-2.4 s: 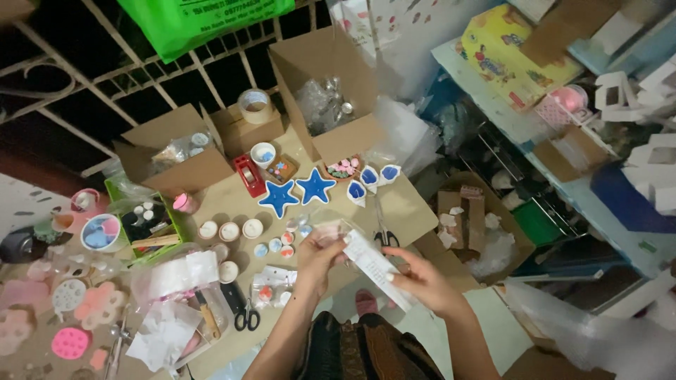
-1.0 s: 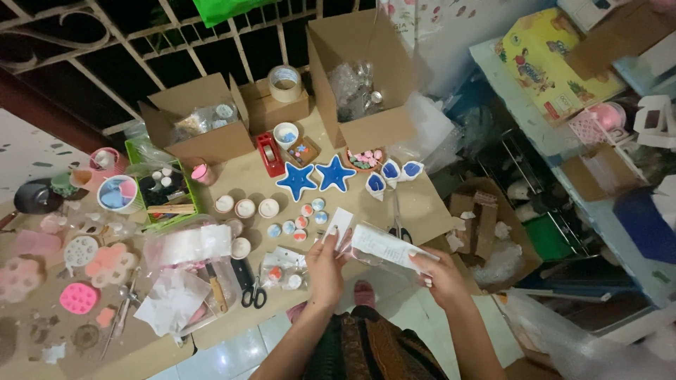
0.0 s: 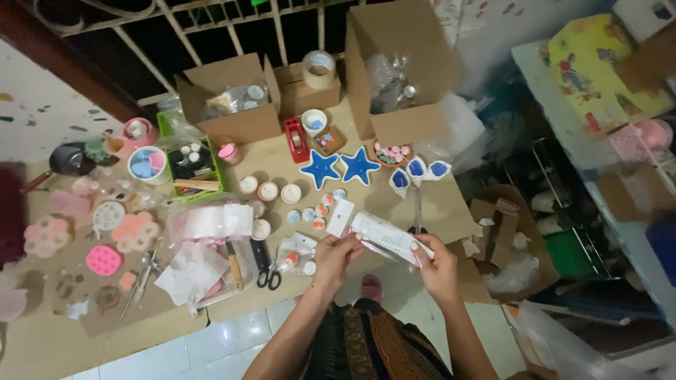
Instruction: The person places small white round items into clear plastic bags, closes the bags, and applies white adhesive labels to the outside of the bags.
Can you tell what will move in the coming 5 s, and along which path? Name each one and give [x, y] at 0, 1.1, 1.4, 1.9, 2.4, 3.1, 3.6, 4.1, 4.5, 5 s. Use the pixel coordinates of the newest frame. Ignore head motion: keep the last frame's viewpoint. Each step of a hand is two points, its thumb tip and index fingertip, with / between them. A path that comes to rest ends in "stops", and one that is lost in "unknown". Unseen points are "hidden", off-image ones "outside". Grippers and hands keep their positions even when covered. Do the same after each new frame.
folded white paper strip: [389, 239] [375, 207] [375, 217] stops
clear plastic bag with white header: [359, 232] [289, 216] [335, 225] [367, 240] [392, 233] [456, 227] [484, 225] [516, 203] [528, 188] [561, 197]
blue and white tealight candle: hidden [290, 212] [342, 226] [370, 232] hidden hidden hidden hidden hidden [557, 199]
left hand: [354, 237]/[356, 234] [286, 226]/[279, 219] [326, 235]/[329, 225] [354, 227]/[351, 207] [391, 214]/[400, 199] [493, 213]/[502, 202] [479, 210]/[476, 206] [504, 191]/[500, 188] [520, 195]/[508, 182] [544, 209]/[548, 214]
right hand: [414, 246]/[410, 237] [369, 229]/[374, 222] [364, 232]/[364, 197] [385, 218]/[382, 213] [431, 228]/[450, 212] [518, 202]/[515, 199] [533, 255]/[533, 263] [538, 242]/[543, 241] [542, 201]/[555, 187] [581, 222]/[584, 212]

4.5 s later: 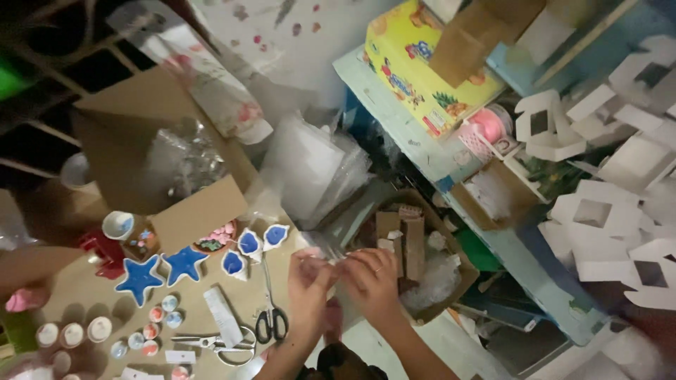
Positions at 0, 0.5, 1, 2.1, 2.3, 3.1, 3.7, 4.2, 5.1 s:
clear plastic bag with white header: [330, 262] [259, 377] outside outside outside outside outside outside outside
blue and white tealight candle: hidden [267, 365] outside outside outside outside outside outside outside
left hand: [328, 270]/[315, 254] [314, 314]/[332, 309] [327, 353]/[340, 305] [340, 326]/[358, 312] [345, 336]/[359, 318] [328, 337]/[353, 321] [330, 325]/[351, 320] [321, 341]/[339, 343] outside
right hand: [345, 275]/[348, 260] [341, 333]/[333, 325] [369, 352]/[370, 346] [347, 334]/[354, 326] [345, 335]/[352, 326] [343, 334]/[348, 327] [349, 325]/[367, 286] [321, 354]/[312, 349] [130, 371]/[126, 366]

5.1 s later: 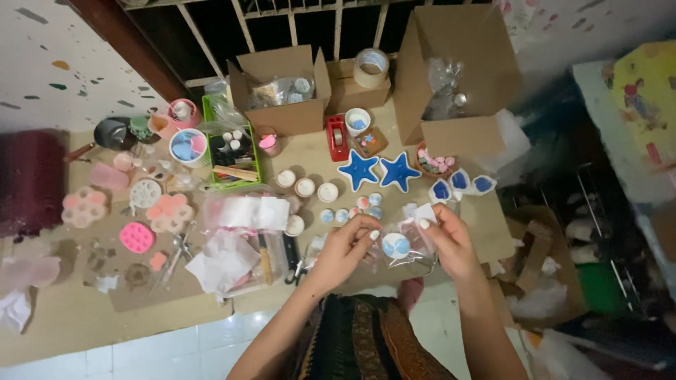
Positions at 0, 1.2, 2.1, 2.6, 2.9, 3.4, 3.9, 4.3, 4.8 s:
folded white paper strip: [409, 231] [409, 231] [391, 216] [322, 261] [302, 246] [298, 237] [326, 232] [322, 266] [353, 291]
clear plastic bag with white header: [401, 241] [328, 238] [319, 227] stops
blue and white tealight candle: [395, 246] [311, 236] [306, 227] stops
orange and white tealight candle: [345, 225] [345, 225] [345, 225] [345, 225] [351, 221] [307, 242] [307, 245] hidden hidden
left hand: [369, 236]/[378, 225] [249, 261]/[251, 257] [292, 256]/[295, 246] [301, 249]/[306, 250] [280, 245]/[284, 246] [289, 234]/[287, 232] [299, 234]/[308, 233] [315, 276]/[318, 249] [280, 227]/[277, 211]
right hand: [428, 222]/[423, 218] [340, 240]/[344, 233] [391, 234]/[400, 220] [349, 242]/[345, 248] [344, 226]/[357, 218] [315, 252]/[321, 237] [319, 255]/[327, 239] [327, 280]/[325, 255] [353, 274]/[347, 264]

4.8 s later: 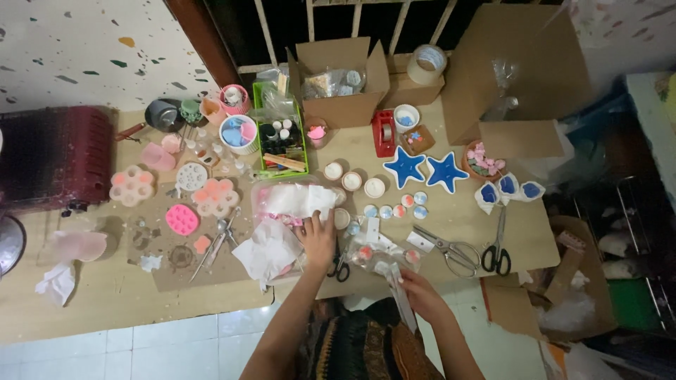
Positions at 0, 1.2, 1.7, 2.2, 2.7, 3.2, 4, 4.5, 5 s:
folded white paper strip: [401, 298] [398, 301] [434, 281] [430, 258] [438, 277] [416, 283] [385, 292] [459, 258] [471, 254]
orange and white tealight candle: hidden hidden [432, 264] [426, 236] [436, 254] hidden hidden hidden hidden
clear plastic bag with white header: [322, 201] [325, 209] [404, 244] [408, 234] [375, 193] [366, 198] [375, 246] [406, 174] [417, 163]
left hand: [331, 226]/[330, 209] [332, 225]/[329, 225] [386, 238]/[384, 233] [398, 272]/[409, 247] [392, 231]/[391, 234] [385, 233]/[392, 228] [385, 245]/[391, 240] [438, 213]/[433, 198] [447, 211]/[446, 198]
right hand: [399, 280]/[391, 269] [400, 288]/[391, 282] [442, 266]/[435, 250] [442, 243]/[437, 225] [449, 252]/[437, 237] [415, 274]/[419, 256] [386, 305]/[382, 293] [466, 259]/[470, 245] [470, 244]/[472, 229]

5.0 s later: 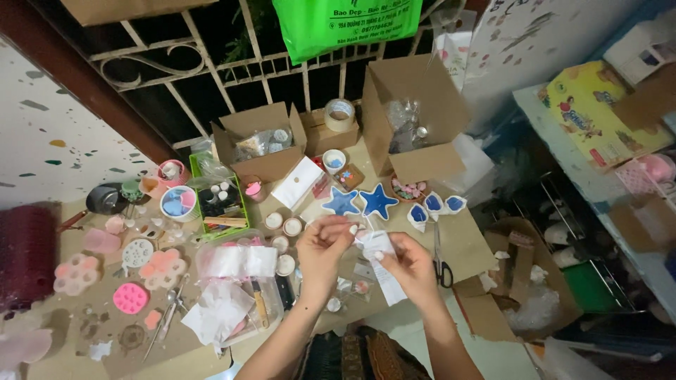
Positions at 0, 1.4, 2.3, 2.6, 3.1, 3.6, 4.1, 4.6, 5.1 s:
folded white paper strip: [382, 266] [383, 255] [388, 283] [360, 282] [373, 277] [368, 269] [410, 239] [388, 261] [391, 262]
orange and white tealight candle: hidden hidden hidden hidden hidden hidden [394, 236] [364, 265] [358, 255]
clear plastic bag with white header: [314, 197] [331, 212] [342, 221] [334, 259] [347, 247] [342, 244] [381, 222] [364, 259] [360, 252]
left hand: [349, 233]/[346, 222] [356, 231]/[344, 212] [364, 252]/[354, 232] [332, 264]/[327, 256] [352, 256]/[354, 255] [357, 263]/[355, 261] [327, 270]/[337, 271] [353, 262]/[365, 264] [348, 256]/[348, 251]
right hand: [380, 257]/[379, 243] [385, 261]/[386, 245] [376, 262]/[382, 237] [369, 292]/[366, 265] [384, 280]/[375, 263] [384, 279]/[382, 270] [422, 245]/[414, 244] [404, 260]/[402, 263] [416, 267]/[411, 268]

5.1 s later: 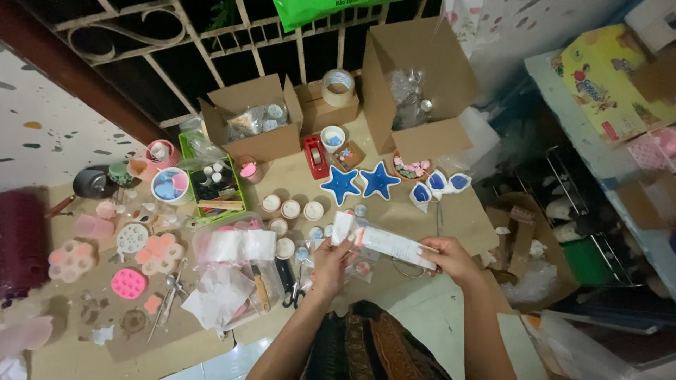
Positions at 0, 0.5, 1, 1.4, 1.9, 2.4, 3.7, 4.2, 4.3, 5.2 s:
folded white paper strip: [393, 245] [388, 229] stops
orange and white tealight candle: [359, 239] [334, 222] [358, 264] [375, 273] hidden hidden hidden hidden hidden [579, 228]
clear plastic bag with white header: [361, 235] [334, 222] [360, 258] [374, 275] [433, 280] [538, 265] [573, 199] [567, 208] [559, 206] [576, 219]
left hand: [348, 240]/[349, 234] [322, 231]/[318, 230] [344, 238]/[350, 230] [355, 252]/[354, 251] [431, 264]/[443, 244] [536, 259]/[548, 246] [562, 203]/[558, 204] [532, 211]/[555, 224] [528, 206]/[579, 242] [563, 259]/[566, 212]
right hand: [419, 251]/[414, 251] [408, 240]/[411, 230] [392, 250]/[387, 241] [397, 247]/[389, 248] [449, 257]/[453, 240] [539, 250]/[542, 245] [576, 218]/[595, 198] [583, 206]/[581, 193] [581, 210]/[577, 203] [612, 244]/[613, 235]

